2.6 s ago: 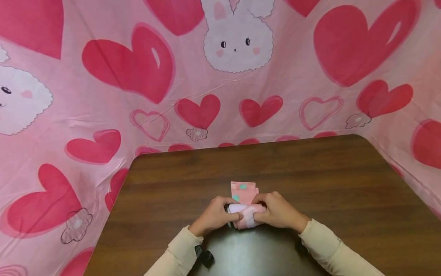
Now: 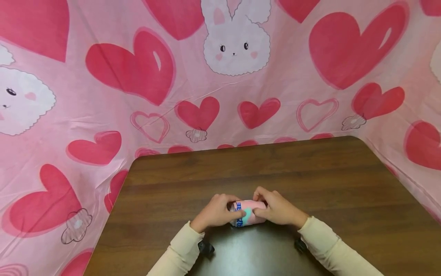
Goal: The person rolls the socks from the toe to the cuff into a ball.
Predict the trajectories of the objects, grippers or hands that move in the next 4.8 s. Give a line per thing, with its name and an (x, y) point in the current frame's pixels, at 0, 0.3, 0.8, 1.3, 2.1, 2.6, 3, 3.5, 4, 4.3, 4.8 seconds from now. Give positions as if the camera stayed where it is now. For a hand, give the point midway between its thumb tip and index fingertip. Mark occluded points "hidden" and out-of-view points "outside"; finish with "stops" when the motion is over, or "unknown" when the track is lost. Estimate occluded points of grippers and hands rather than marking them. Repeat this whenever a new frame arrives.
pair of pink patterned socks: (248, 213) (249, 216) (247, 215) (250, 216) (250, 195) (250, 189) (253, 188) (259, 186) (262, 188) (267, 188) (262, 194)
left hand: (245, 212) (245, 213) (250, 217) (245, 218) (254, 203) (252, 196) (256, 194) (247, 192) (250, 199) (251, 202) (263, 206)
right hand: (256, 209) (255, 209) (251, 224) (252, 218) (258, 186) (253, 191) (254, 188) (258, 188) (264, 186) (268, 187) (266, 199)

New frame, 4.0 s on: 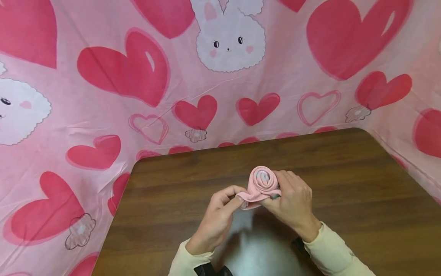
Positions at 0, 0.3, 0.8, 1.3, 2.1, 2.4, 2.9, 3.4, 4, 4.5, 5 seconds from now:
pair of pink patterned socks: (262, 188) (267, 188) (262, 194) (257, 205) (254, 204) (254, 201) (255, 199) (263, 199) (262, 199) (266, 204) (271, 185)
left hand: (250, 199) (250, 203) (263, 207) (262, 193) (259, 190) (259, 190) (253, 189) (254, 205) (252, 190) (255, 186) (270, 191)
right hand: (264, 186) (268, 186) (266, 198) (263, 214) (258, 207) (253, 206) (260, 202) (269, 201) (267, 202) (275, 202) (272, 179)

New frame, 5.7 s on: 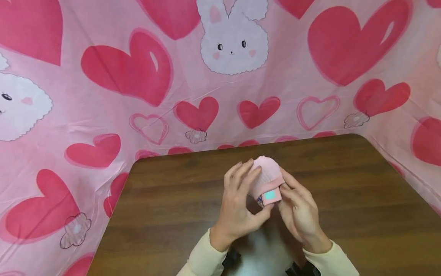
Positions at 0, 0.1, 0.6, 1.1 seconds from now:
pair of pink patterned socks: (266, 180) (265, 183) (256, 189) hidden
right hand: (281, 177) (276, 181) (274, 207) unknown

